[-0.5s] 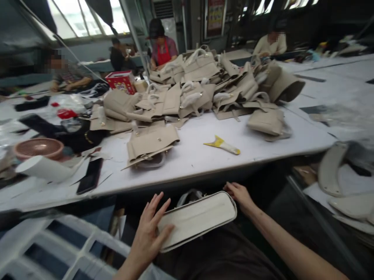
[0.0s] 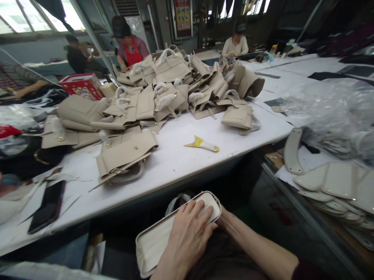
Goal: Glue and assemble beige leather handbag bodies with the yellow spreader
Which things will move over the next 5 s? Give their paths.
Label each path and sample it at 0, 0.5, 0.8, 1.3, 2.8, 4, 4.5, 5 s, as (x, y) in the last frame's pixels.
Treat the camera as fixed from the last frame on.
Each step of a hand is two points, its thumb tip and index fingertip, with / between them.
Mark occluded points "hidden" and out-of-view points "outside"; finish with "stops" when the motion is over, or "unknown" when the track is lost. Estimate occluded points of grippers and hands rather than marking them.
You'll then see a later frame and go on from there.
left hand: (216, 224)/(216, 211) (215, 214)/(215, 213) (202, 198)/(209, 196) (206, 194)/(214, 197) (189, 205)/(198, 194) (184, 217)/(192, 198) (187, 219)/(196, 200) (189, 224)/(197, 202)
right hand: (203, 197)/(196, 204) (207, 191)/(204, 202) (219, 198)/(214, 205) (217, 203)/(218, 215) (207, 198)/(203, 192) unknown

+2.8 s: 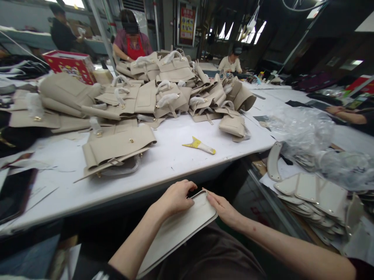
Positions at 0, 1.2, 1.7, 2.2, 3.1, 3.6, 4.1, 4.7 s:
beige leather handbag body with white base: (175, 232) (179, 226) (180, 225) (178, 228) (181, 227) (177, 236) (182, 229) (179, 229)
left hand: (190, 201)/(198, 191) (185, 213)/(193, 195) (187, 216)/(195, 197) (188, 220)/(197, 199) unknown

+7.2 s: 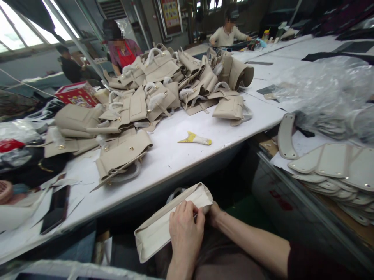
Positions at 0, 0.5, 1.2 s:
left hand: (196, 210)/(198, 216) (196, 212)/(196, 215) (182, 226)/(184, 229)
right hand: (199, 193)/(197, 198) (216, 238)/(202, 224) (199, 238)/(190, 221)

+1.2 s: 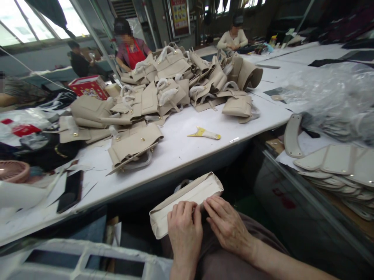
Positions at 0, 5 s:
beige leather handbag body with white base: (186, 202) (193, 195)
left hand: (196, 207)/(198, 210) (216, 190)/(226, 187)

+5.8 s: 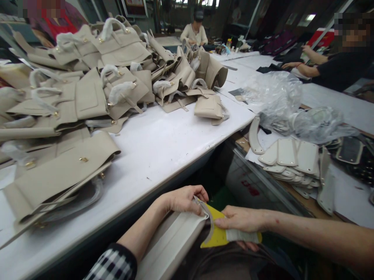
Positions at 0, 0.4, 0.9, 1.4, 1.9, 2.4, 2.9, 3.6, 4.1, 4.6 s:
beige leather handbag body with white base: (174, 241) (174, 241) (172, 242) (169, 245) (171, 249) (171, 252) (159, 253) (166, 256) (167, 249) (168, 251)
yellow spreader with taped handle: (227, 230) (224, 234) (218, 239) (212, 241) (207, 241) (223, 243) (215, 208) (210, 201) (189, 189) hidden
left hand: (205, 220)/(207, 202) (202, 216)/(206, 201) (199, 212)/(205, 198) (199, 210)/(204, 197) (208, 199)/(205, 195) (200, 205)/(189, 180) (204, 219)/(186, 183) (196, 210)/(183, 188) (187, 200)/(190, 208) (187, 201)/(187, 213)
right hand: (214, 222)/(232, 243) (212, 221)/(229, 248) (207, 222)/(225, 258) (204, 223)/(207, 248) (199, 223)/(199, 254) (213, 234)/(211, 254) (204, 206)/(201, 211) (201, 192)/(199, 208) (187, 196)/(184, 198) unknown

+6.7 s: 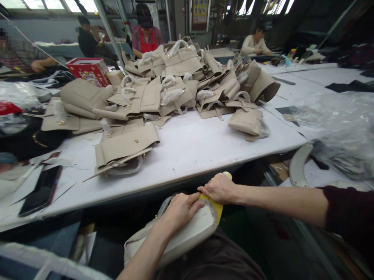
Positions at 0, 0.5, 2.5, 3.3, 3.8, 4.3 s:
beige leather handbag body with white base: (174, 236) (172, 241) hidden hidden (166, 238) (167, 244)
yellow spreader with taped handle: (217, 200) (217, 211) (127, 226) (127, 228) (128, 226) (141, 230)
right hand: (199, 189)/(210, 194) (201, 198)/(210, 205) (101, 248)/(124, 225) (105, 256)/(124, 231) (104, 253)/(125, 232) (113, 249)/(136, 232)

